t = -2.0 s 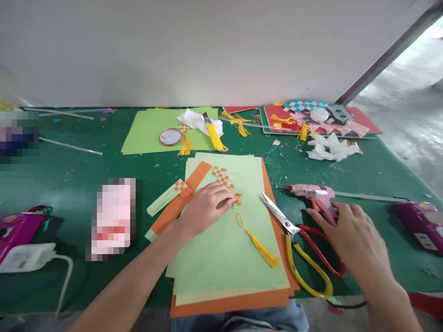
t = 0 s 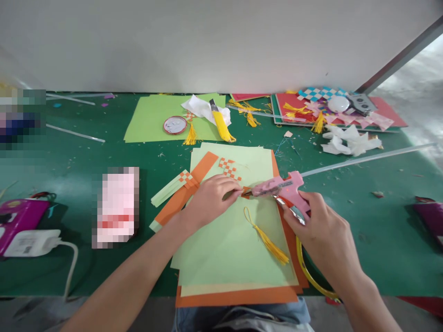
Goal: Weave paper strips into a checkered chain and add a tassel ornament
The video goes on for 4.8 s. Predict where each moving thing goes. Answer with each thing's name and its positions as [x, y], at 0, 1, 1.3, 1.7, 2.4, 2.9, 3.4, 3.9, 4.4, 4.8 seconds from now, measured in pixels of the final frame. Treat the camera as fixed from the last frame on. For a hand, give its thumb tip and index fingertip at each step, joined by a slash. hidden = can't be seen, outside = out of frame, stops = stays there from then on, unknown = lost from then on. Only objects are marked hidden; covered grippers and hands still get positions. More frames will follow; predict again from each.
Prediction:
yellow tassel: [272, 247] [272, 247] [272, 247] [272, 247] [271, 241] [272, 231] [266, 223] stops
pink hot glue gun: [287, 187] [292, 188] [297, 189] [329, 182] [337, 183] stops
right hand: [286, 206]/[297, 198] [291, 208]/[302, 200] [289, 210]/[306, 201] [316, 199]/[336, 198] [264, 234]/[263, 229] [266, 218]/[264, 223] [260, 211]/[256, 218] stops

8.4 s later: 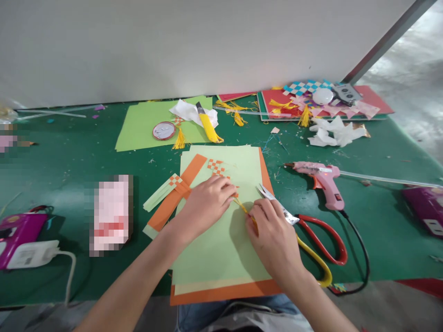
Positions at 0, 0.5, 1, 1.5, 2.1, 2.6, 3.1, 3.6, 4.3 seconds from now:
yellow tassel: [252, 219] [252, 220] [252, 221] [254, 222] [256, 227] [262, 244] [236, 229] [231, 219] [231, 218]
orange and green checkered paper chain: [221, 173] [221, 174] [223, 176] [224, 180] [223, 177] [232, 184] [236, 165] [223, 169] [225, 168]
left hand: [232, 197]/[235, 195] [231, 197]/[236, 197] [229, 199]/[234, 197] [220, 194]/[220, 189] [221, 178]/[222, 164] [236, 183]/[245, 154] [234, 199]/[232, 195] [231, 190]/[208, 199] [231, 190]/[216, 197]
right hand: [252, 213]/[251, 222] [252, 215]/[251, 223] [251, 215]/[251, 222] [252, 215]/[250, 220] [257, 229]/[251, 223] [259, 209]/[257, 194] [227, 182]/[240, 190] [242, 193]/[239, 195] [255, 189]/[257, 194]

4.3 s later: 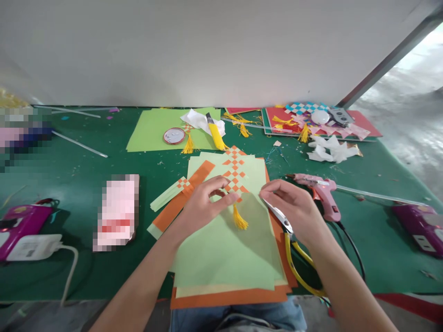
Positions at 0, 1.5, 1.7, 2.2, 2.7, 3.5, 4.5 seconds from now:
yellow tassel: [239, 219] [239, 250] [238, 241] [249, 236] [249, 258] [235, 277] [216, 267]
orange and green checkered paper chain: [235, 172] [265, 160] [271, 155] [280, 140] [266, 163] [252, 191] [242, 195]
left hand: [239, 194]/[224, 199] [252, 236]/[260, 247] [249, 232]/[260, 242] [255, 265]/[257, 288] [248, 203]/[248, 202] [204, 260]/[228, 226] [181, 141]/[170, 123]
right hand: [261, 194]/[262, 199] [265, 186]/[267, 196] [269, 183]/[273, 196] [277, 168]/[276, 180] [267, 194]/[267, 201] [249, 216]/[256, 218] [294, 246]/[292, 230]

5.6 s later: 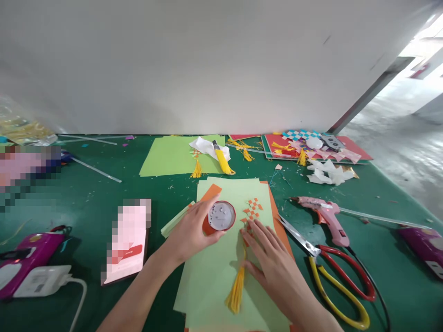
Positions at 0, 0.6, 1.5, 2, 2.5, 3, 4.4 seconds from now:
orange and green checkered paper chain: [251, 217] [238, 240] [243, 232] stops
small round red-rimmed tin: [221, 217] [217, 215] [231, 236] [235, 257] [223, 264] [220, 270] [220, 270]
pale green paper sheet: [228, 247] [227, 257] [237, 261] stops
left hand: [221, 230]/[218, 197] [218, 225]/[214, 192] [231, 250]/[232, 209] [237, 274]/[245, 232] [225, 284]/[233, 240] [217, 247]/[219, 244] [224, 251]/[229, 247]
right hand: [242, 259]/[241, 232] [244, 273]/[236, 258] [256, 230]/[249, 224] [251, 242]/[240, 244] [238, 258]/[230, 258] [240, 255]/[229, 252] [238, 250]/[234, 254]

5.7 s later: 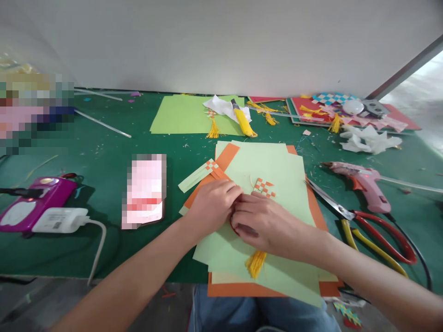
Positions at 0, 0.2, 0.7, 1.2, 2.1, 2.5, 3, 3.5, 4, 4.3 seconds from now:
left hand: [230, 198]/[237, 202] [237, 196]/[236, 203] [241, 192]/[240, 197] [241, 191]/[240, 195] [253, 208]/[264, 204] [256, 210]/[263, 209] [253, 206]/[261, 207] [252, 201]/[260, 205] stops
right hand: [236, 225]/[240, 233] [238, 223]/[243, 233] [245, 225]/[247, 232] [247, 219]/[246, 227] [263, 207]/[269, 218] [261, 207]/[268, 218] [260, 197]/[259, 210] stops

